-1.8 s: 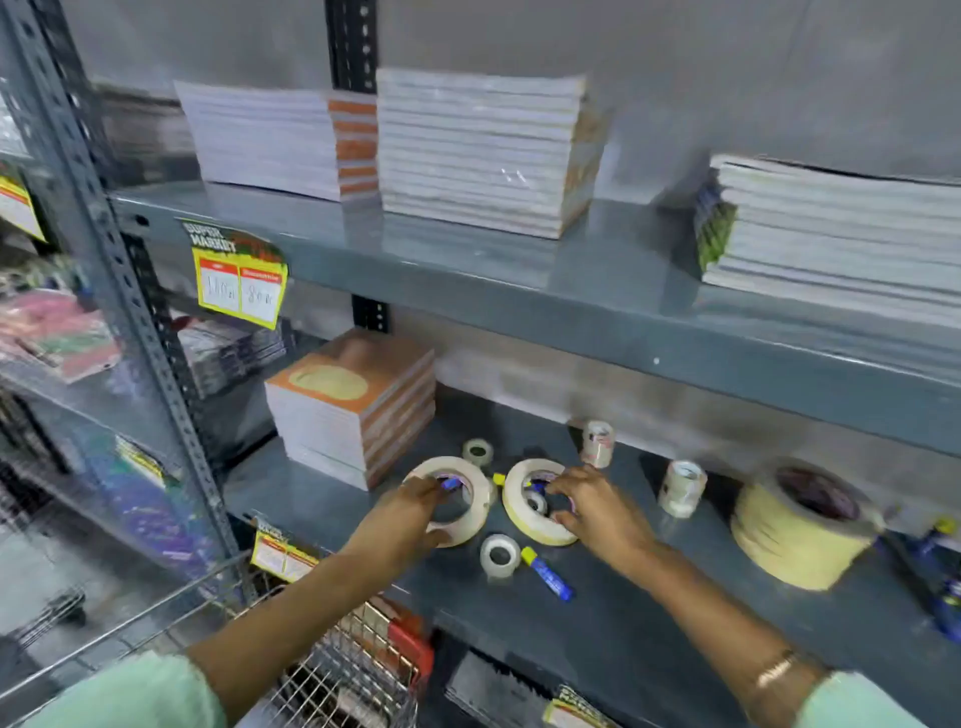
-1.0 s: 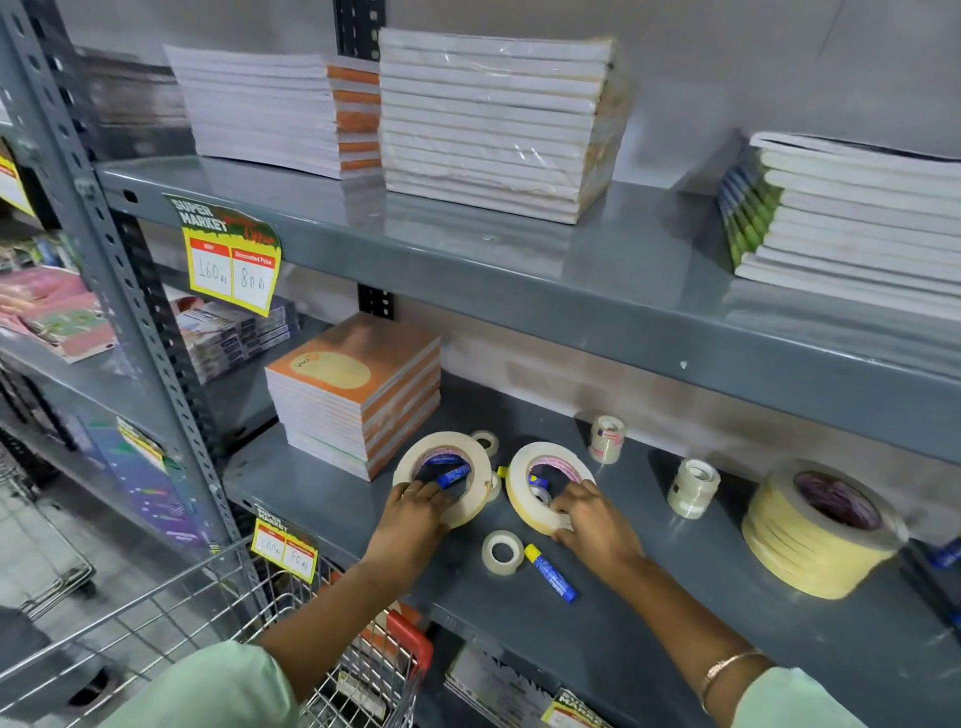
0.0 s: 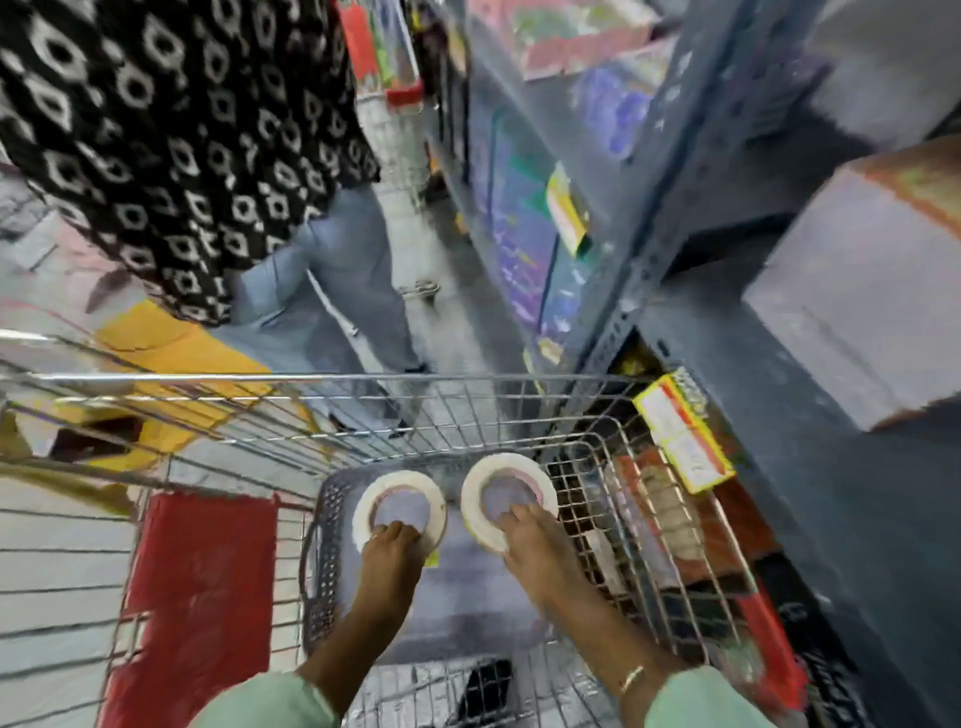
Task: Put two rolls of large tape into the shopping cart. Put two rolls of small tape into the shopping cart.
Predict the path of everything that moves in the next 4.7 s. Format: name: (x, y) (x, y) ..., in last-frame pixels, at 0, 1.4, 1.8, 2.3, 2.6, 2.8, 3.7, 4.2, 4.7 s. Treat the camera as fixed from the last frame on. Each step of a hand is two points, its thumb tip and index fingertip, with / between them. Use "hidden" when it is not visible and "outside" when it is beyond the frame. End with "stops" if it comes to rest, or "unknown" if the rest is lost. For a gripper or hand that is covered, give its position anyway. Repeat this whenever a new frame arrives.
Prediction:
large cream tape roll: (508, 500) hidden hidden hidden hidden hidden hidden hidden (488, 510)
small tape roll: hidden hidden outside outside outside outside outside outside (492, 520)
small tape roll: hidden hidden outside outside outside outside outside (909, 611) (546, 551)
small tape roll: outside outside outside outside outside outside outside outside (491, 522)
small tape roll: outside outside outside outside outside outside outside outside (548, 563)
left hand: (419, 579)/(417, 579) outside outside outside outside outside outside outside (478, 545)/(491, 506)
right hand: (502, 612)/(502, 572) outside outside outside outside outside outside outside (556, 562)/(532, 524)

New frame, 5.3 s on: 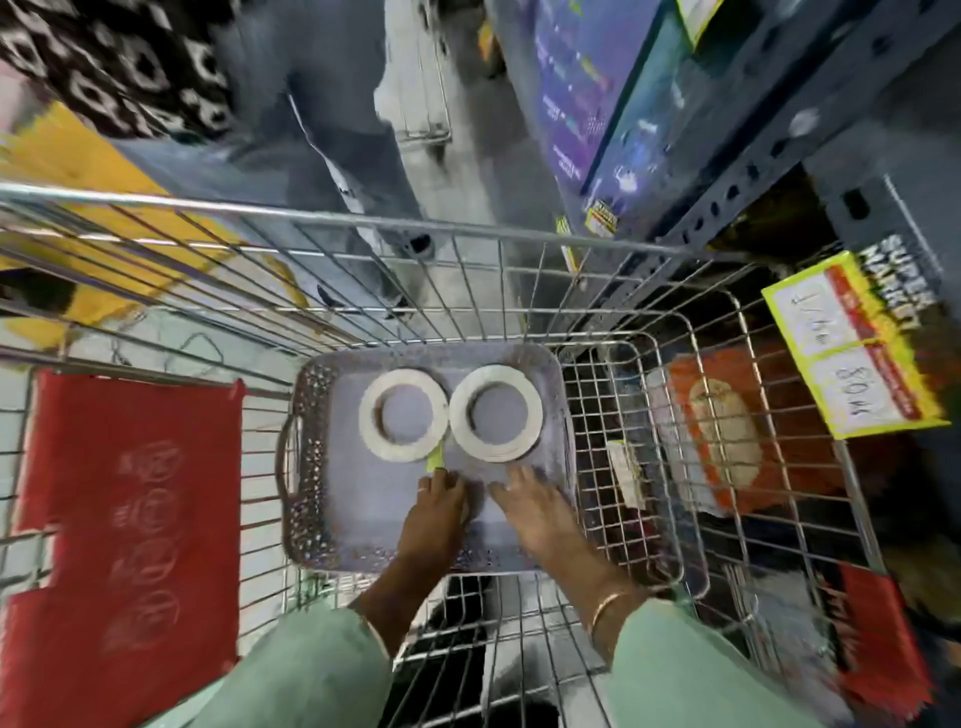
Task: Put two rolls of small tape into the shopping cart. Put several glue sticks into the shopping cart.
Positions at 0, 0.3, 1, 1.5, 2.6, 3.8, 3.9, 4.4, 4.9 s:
small tape roll: (466, 490) (450, 507) stops
blue glue stick with yellow cap: outside outside outside outside outside (339, 501) (343, 498) hidden hidden
blue glue stick with yellow cap: outside outside outside outside outside (356, 512) (359, 509) hidden hidden
left hand: (462, 509)/(465, 483) (477, 501)/(462, 450) outside outside outside (342, 502)/(344, 517) (336, 506)/(345, 512) (382, 414)/(386, 414) outside
right hand: (512, 492)/(499, 477) (531, 489)/(519, 449) outside outside outside (366, 496)/(363, 504) (363, 493)/(370, 499) (460, 434)/(455, 436) outside

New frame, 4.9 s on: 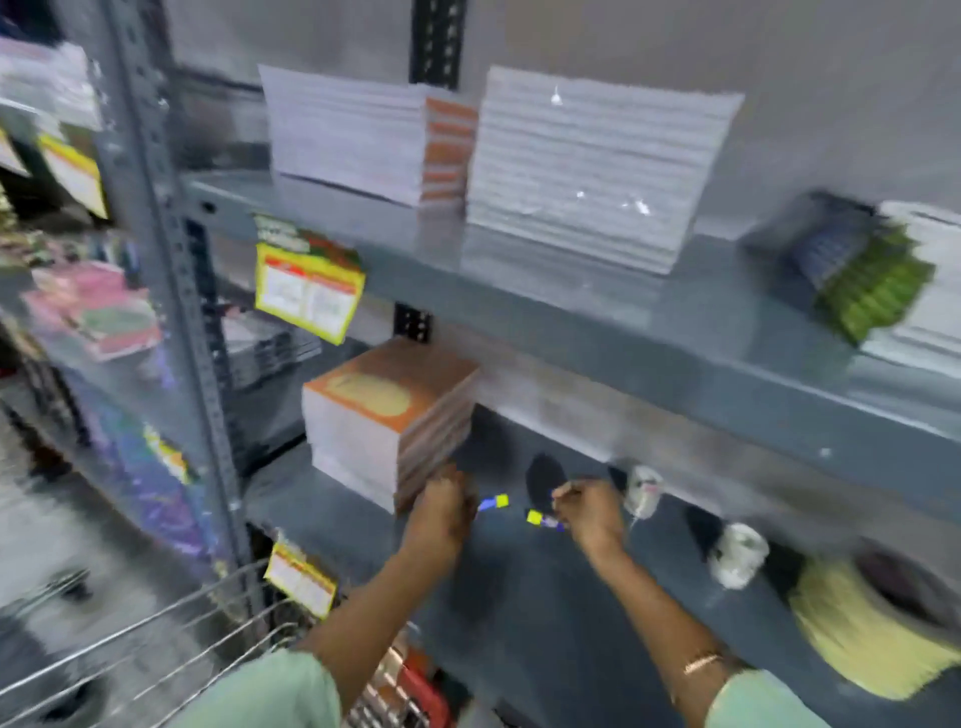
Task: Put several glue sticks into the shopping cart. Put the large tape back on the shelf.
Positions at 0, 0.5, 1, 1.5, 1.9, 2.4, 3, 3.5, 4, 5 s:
large cream tape roll: outside outside outside outside outside outside outside (380, 582) (674, 647) (673, 648)
large cream tape roll: outside outside outside outside outside outside (175, 717) (534, 538) outside (681, 627)
blue glue stick with yellow cap: (490, 503) (491, 509) outside outside outside outside stops
blue glue stick with yellow cap: (547, 519) (537, 521) (239, 633) outside outside outside stops
left hand: (473, 499)/(481, 504) (474, 507)/(474, 501) outside outside outside outside outside (401, 645)/(411, 602) (668, 683)/(683, 650) (598, 605)/(585, 555)
right hand: (561, 507)/(546, 500) (549, 525)/(540, 517) (240, 651)/(256, 656) outside outside outside outside (525, 618)/(521, 589) outside/(818, 712) (656, 668)/(666, 624)

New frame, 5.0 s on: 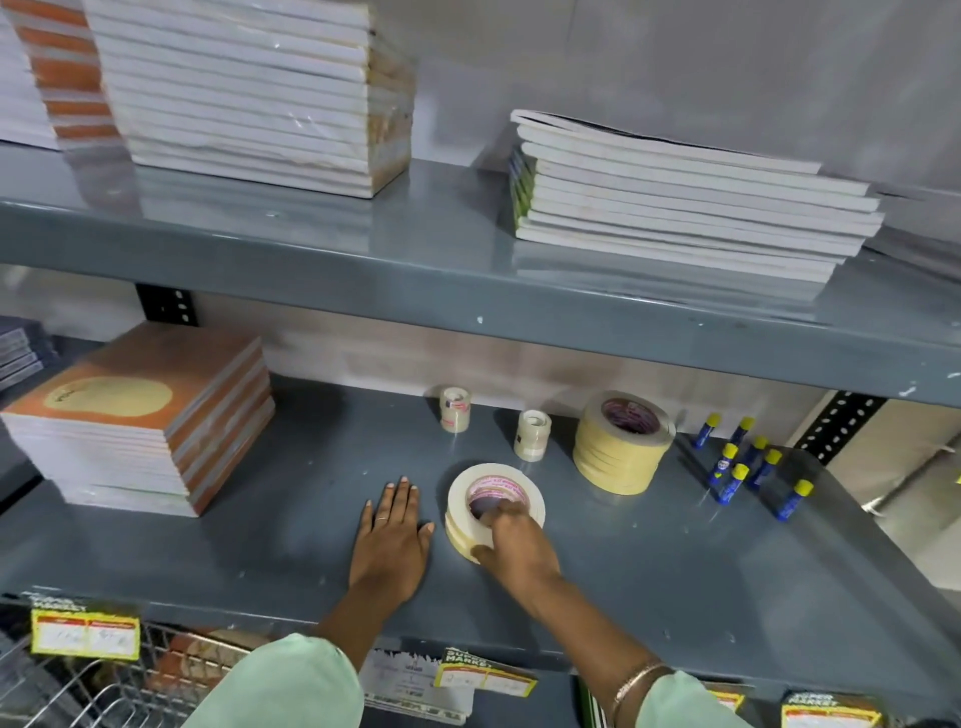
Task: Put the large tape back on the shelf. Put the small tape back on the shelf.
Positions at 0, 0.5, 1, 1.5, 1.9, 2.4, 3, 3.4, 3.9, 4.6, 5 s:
large cream tape roll: (491, 521) (498, 504) (627, 414) stops
large cream tape roll: (495, 503) (501, 489) (631, 399) stops
small tape roll: outside outside outside outside outside outside outside (193, 573) (409, 530) (395, 530) (395, 530)
small tape roll: outside outside outside outside outside outside (208, 638) (242, 518) (468, 527) (463, 412) (436, 381)
small tape roll: outside outside outside outside outside outside outside (200, 578) (411, 537) (398, 540) (398, 540)
small tape roll: outside outside outside outside outside outside (210, 644) (243, 525) (467, 534) (448, 441) (437, 392)
left hand: (427, 514)/(412, 478) (427, 517)/(412, 475) (428, 520)/(411, 476) (367, 511)/(353, 482) outside outside outside (191, 598)/(174, 553) (400, 537)/(399, 519) (352, 516)/(326, 477) (347, 514)/(322, 472)
right hand: (480, 542)/(484, 505) (490, 522)/(491, 487) (611, 432)/(618, 396) (474, 387)/(480, 361) (27, 692)/(11, 693) outside outside (242, 532)/(231, 509) (472, 536)/(460, 499) (472, 438)/(463, 417) (429, 383)/(424, 366)

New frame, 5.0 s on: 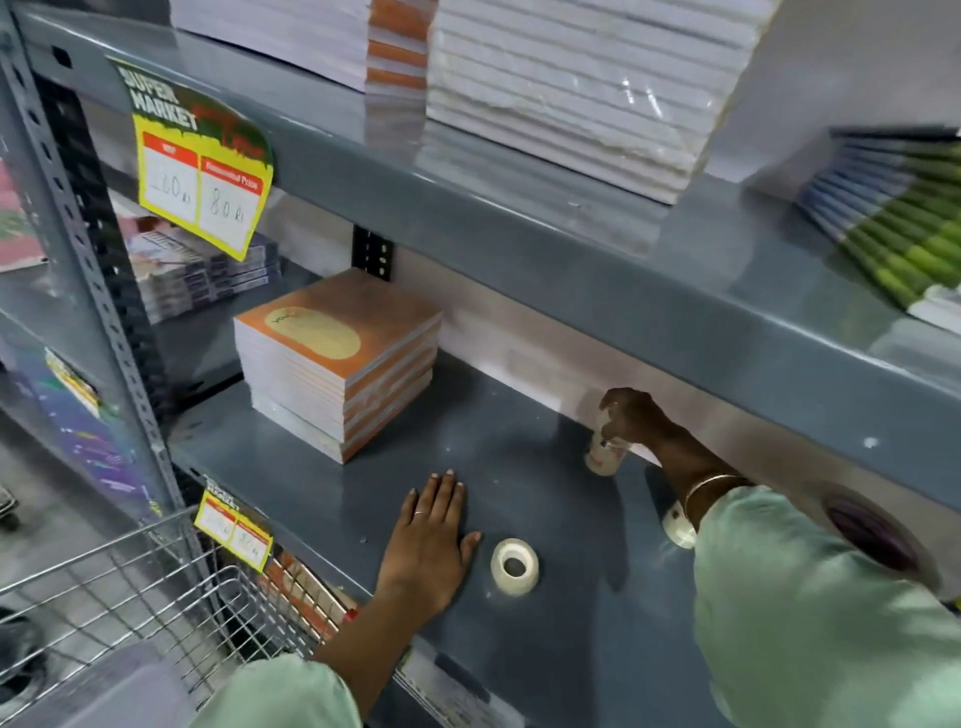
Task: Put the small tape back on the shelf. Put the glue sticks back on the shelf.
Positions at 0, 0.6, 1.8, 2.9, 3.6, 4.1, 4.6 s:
small tape roll: (515, 564) (515, 564) (701, 488) hidden hidden hidden hidden
small tape roll: (514, 575) (514, 575) (697, 499) hidden hidden hidden hidden
blue glue stick with yellow cap: hidden hidden hidden hidden outside outside (273, 467)
blue glue stick with yellow cap: hidden hidden hidden hidden outside outside (245, 520)
left hand: (477, 529)/(460, 467) (484, 524)/(462, 469) (480, 521)/(461, 471) (181, 613)/(155, 575) outside outside (260, 530)/(250, 533)
right hand: (605, 421)/(601, 397) (584, 425)/(599, 389) (698, 511)/(693, 476) (212, 524)/(202, 491) outside outside (284, 479)/(288, 453)

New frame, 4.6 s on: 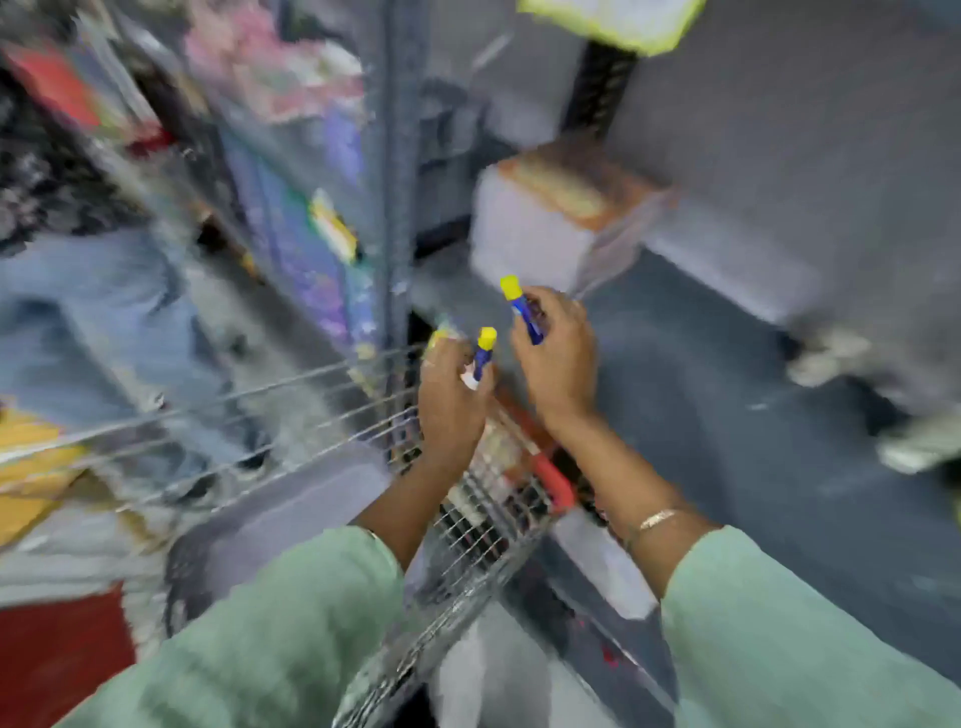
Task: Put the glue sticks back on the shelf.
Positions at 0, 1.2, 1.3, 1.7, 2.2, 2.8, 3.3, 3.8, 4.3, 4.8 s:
blue glue stick with yellow cap: (205, 652) (205, 652) (205, 652) (205, 652) (205, 652) (205, 652) (222, 670) (240, 688) (335, 478) outside
blue glue stick with yellow cap: (194, 641) (194, 641) (194, 641) (194, 641) (194, 641) (194, 641) (209, 648) (233, 623) (405, 428) outside
blue glue stick with yellow cap: (521, 309) outside outside outside stops
blue glue stick with yellow cap: (482, 356) outside outside outside stops
left hand: (485, 369)/(476, 370) outside outside outside (653, 451)/(643, 447) (209, 649)/(206, 666) (231, 632)/(223, 649) (236, 645)/(224, 657) (353, 469)/(352, 477) outside
right hand: (521, 324)/(522, 303) outside outside outside (756, 416)/(791, 379) (259, 620)/(270, 609) (230, 641)/(238, 643) (259, 630)/(265, 628) (433, 438)/(435, 433) outside

